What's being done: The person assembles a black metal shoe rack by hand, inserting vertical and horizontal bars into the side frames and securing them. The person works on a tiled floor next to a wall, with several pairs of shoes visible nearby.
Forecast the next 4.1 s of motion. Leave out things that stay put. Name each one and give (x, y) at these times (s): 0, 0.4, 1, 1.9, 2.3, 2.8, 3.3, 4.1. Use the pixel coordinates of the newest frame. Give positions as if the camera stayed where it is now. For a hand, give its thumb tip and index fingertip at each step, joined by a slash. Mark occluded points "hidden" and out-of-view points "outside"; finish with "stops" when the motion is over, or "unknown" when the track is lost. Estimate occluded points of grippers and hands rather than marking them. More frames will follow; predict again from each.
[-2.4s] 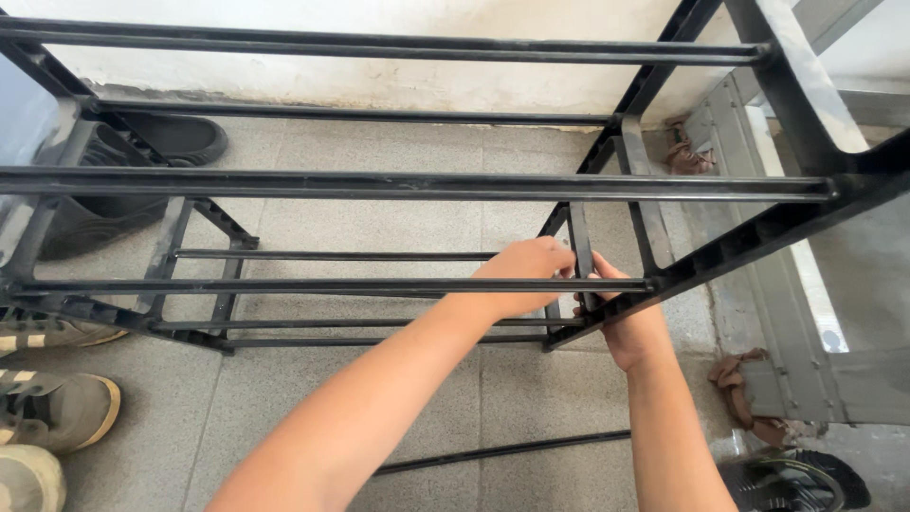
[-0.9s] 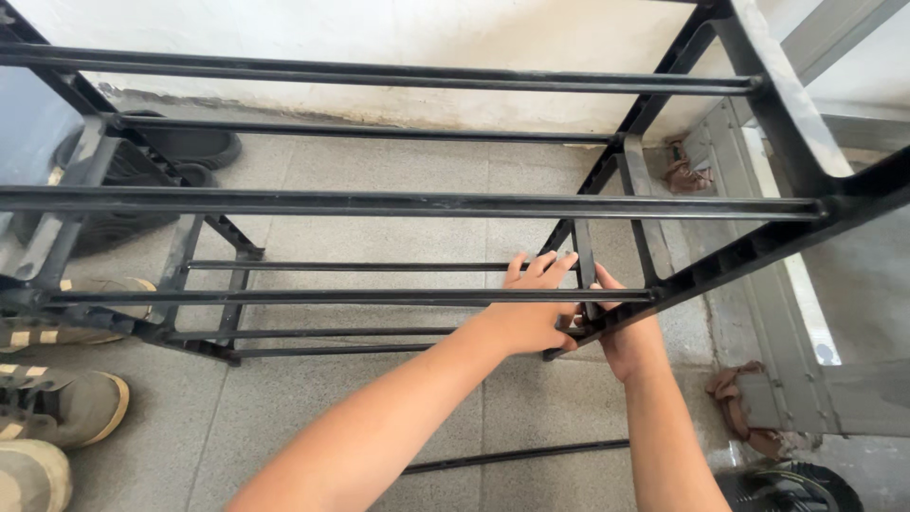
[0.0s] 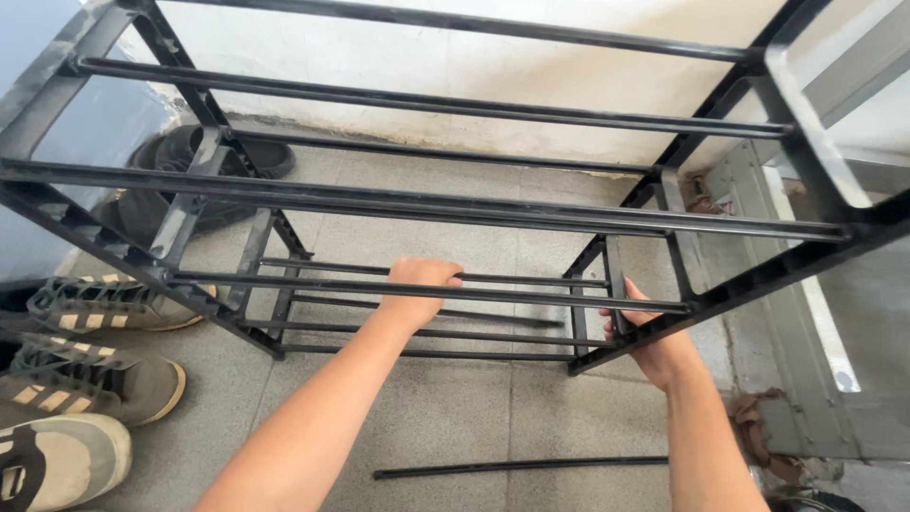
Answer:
black shoe rack: (441, 235) (445, 236) (446, 220) (465, 200) (475, 179) (491, 202) (483, 214) (463, 221)
left hand: (457, 276)/(459, 271) (456, 280)/(457, 278) (395, 315)/(412, 300) (204, 293)/(220, 298) (154, 211)/(175, 193) (190, 172)/(200, 151) (205, 185)/(200, 162) (202, 171)/(207, 152)
right hand: (619, 305)/(617, 276) (617, 296)/(609, 289) (663, 301)/(649, 289) (724, 261)/(697, 250) (697, 232)/(688, 215) (705, 240)/(696, 218) (698, 235)/(690, 217) (694, 223)/(682, 219)

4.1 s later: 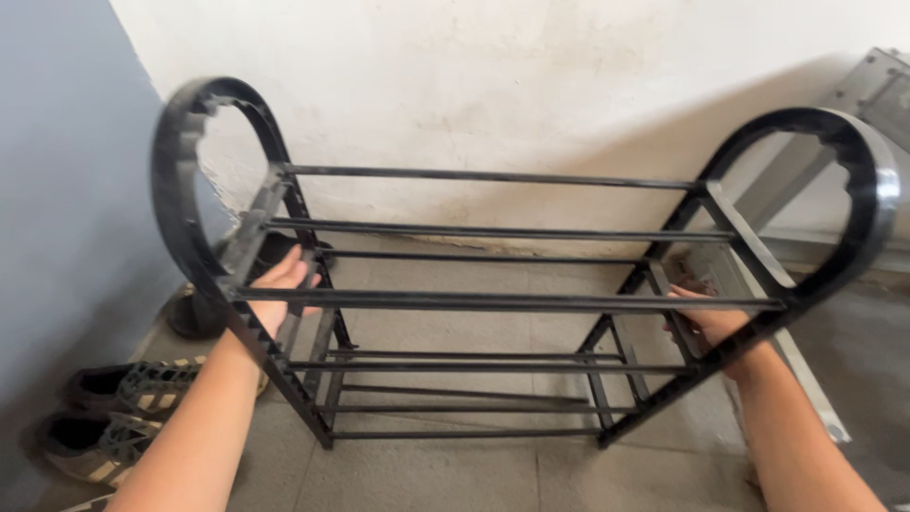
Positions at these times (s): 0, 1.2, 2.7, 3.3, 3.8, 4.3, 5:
black shoe rack: (491, 302) (477, 290) (483, 311) (481, 314) (476, 315) stops
left hand: (300, 264)/(299, 250) (383, 414)/(376, 419) (587, 439)/(601, 432) (587, 439)/(592, 433) (564, 402)/(566, 403) (544, 397)/(546, 395) (546, 393)/(549, 395)
right hand: (682, 300)/(673, 296) (651, 436)/(652, 412) (600, 448)/(603, 441) (599, 451)/(600, 443) (615, 442)/(611, 436) (602, 424)/(606, 411) (599, 424)/(597, 413)

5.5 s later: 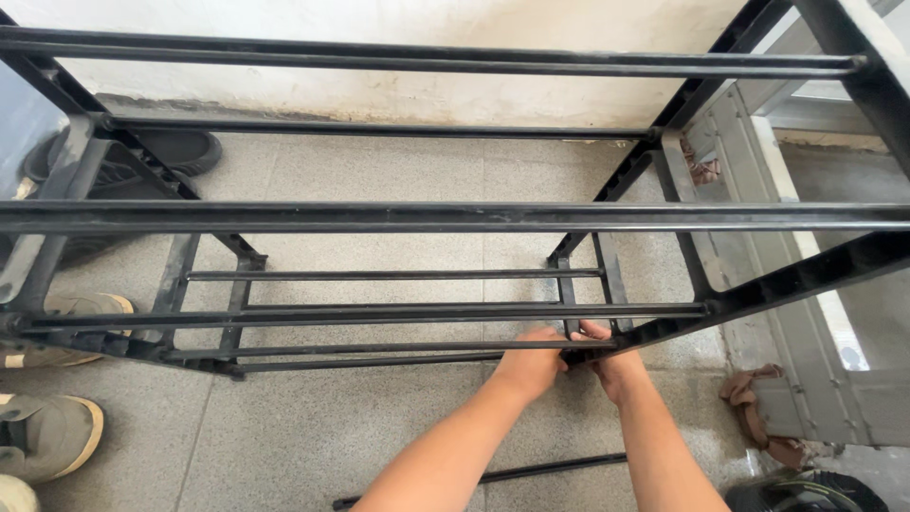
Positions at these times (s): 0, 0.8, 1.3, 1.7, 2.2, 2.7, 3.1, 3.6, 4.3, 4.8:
black shoe rack: (419, 225) (417, 222) (421, 220) (418, 219) (414, 229) (418, 235) (418, 241) (415, 219) (428, 167) (417, 190)
black metal rod: (401, 306) (401, 306) (401, 306) (401, 306) (401, 306) (398, 306) (395, 309) (413, 323) stops
left hand: (562, 362)/(569, 348) (563, 363)/(566, 352) (559, 356)/(570, 350) (559, 361)/(563, 353) (550, 355)/(554, 352) (508, 297)/(502, 304) (509, 304)/(505, 302) (480, 332)/(482, 318) (280, 371)/(222, 359) (206, 331)/(190, 312)
right hand: (575, 336)/(574, 322) (573, 334)/(576, 319) (574, 334)/(574, 321) (573, 333)/(573, 325) (566, 332)/(567, 343) (577, 309)/(570, 313) (571, 314)/(570, 309) (610, 329)/(609, 325) (629, 335)/(632, 321) (634, 330)/(638, 317)

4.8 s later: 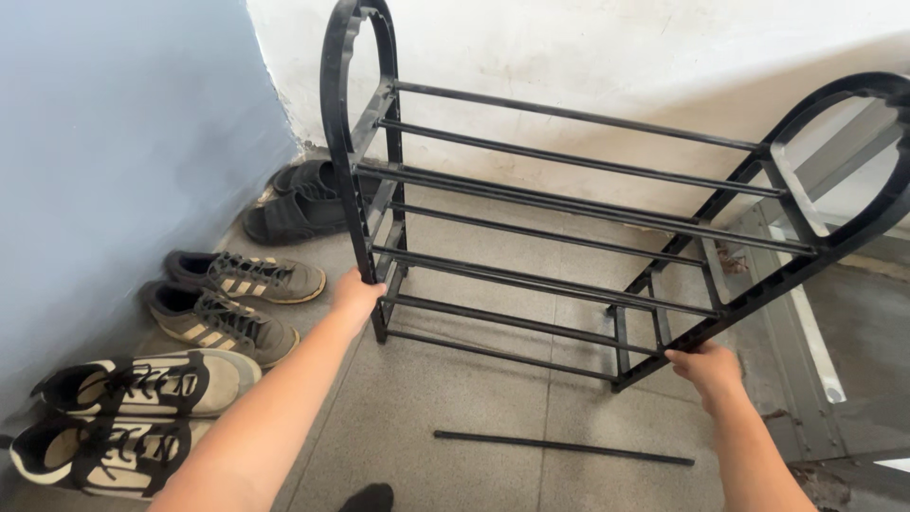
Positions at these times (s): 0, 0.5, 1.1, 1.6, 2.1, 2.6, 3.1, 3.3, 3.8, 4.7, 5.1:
black shoe rack: (533, 228) (543, 230) (541, 228) (547, 225) (556, 219) (555, 223) (549, 223) (558, 217) (550, 223) (548, 226) (542, 223)
left hand: (383, 289)/(375, 277) (359, 285)/(363, 287) (345, 121)/(363, 126) (366, 118)/(364, 122) (380, 99)/(370, 94) (396, 103)/(383, 89) (344, 88)/(356, 96) (320, 108)/(346, 114) (336, 126)/(358, 124) (361, 212)/(377, 221) (360, 207)/(375, 202)
right hand: (669, 353)/(673, 347) (694, 360)/(686, 347) (819, 199)/(800, 205) (818, 196)/(804, 205) (823, 165)/(804, 171) (796, 164)/(793, 149) (836, 189)/(820, 189) (847, 272)/(825, 256) (780, 273)/(778, 262) (754, 315)/(737, 308) (740, 276)/(726, 271)

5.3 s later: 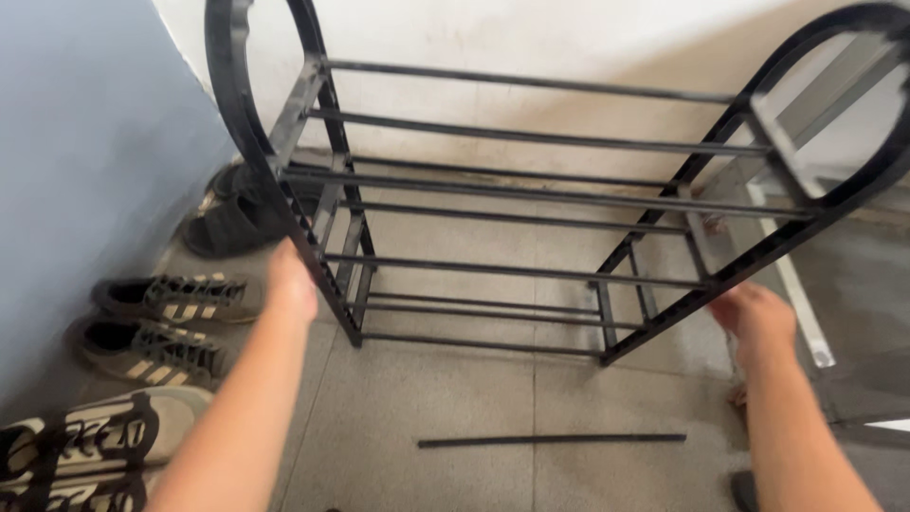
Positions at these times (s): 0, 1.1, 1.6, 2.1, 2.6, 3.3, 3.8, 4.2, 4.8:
black metal rod: (552, 438) (533, 445) (513, 349) (508, 276) (492, 243) (505, 234) stops
left hand: (299, 231)/(316, 231) (450, 441)/(457, 436) (413, 326)/(423, 309) (398, 270)/(411, 244) (346, 228)/(340, 212) (367, 219)/(360, 219) (362, 222)/(356, 218) (368, 213)/(356, 215) (372, 223)/(360, 222)
right hand: (724, 288)/(717, 285) (574, 457)/(569, 445) (556, 356)/(555, 341) (542, 288)/(539, 278) (536, 258)/(532, 250) (534, 248)/(530, 238) (532, 245)/(528, 233) (530, 245)/(526, 233) (521, 242)/(523, 233)

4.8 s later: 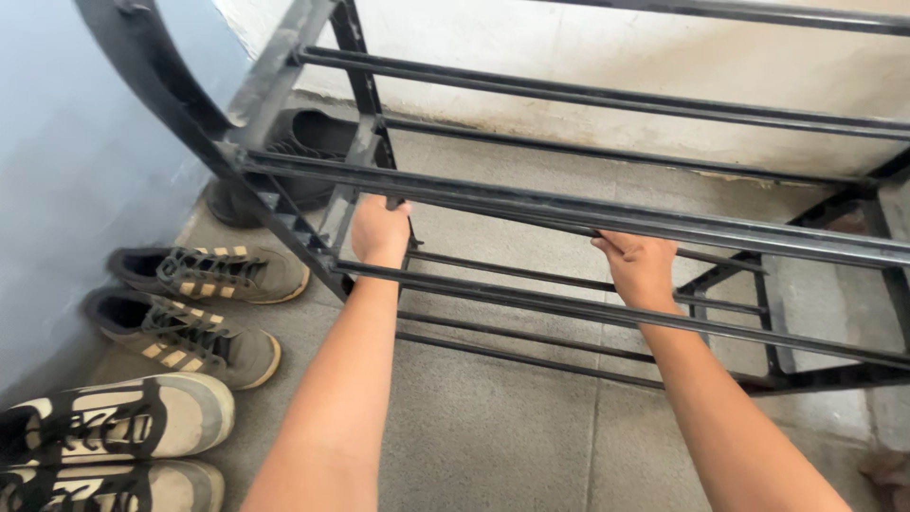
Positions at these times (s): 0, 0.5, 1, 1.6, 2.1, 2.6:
left hand: (407, 205)/(394, 201) (402, 207)/(394, 207) (405, 211)/(390, 199) (498, 270)/(483, 239) (488, 323)/(476, 274) outside/(382, 481)
right hand: (593, 242)/(598, 230) (596, 227)/(586, 222) (598, 242)/(610, 232) (594, 283)/(613, 261) (580, 340)/(604, 307) outside

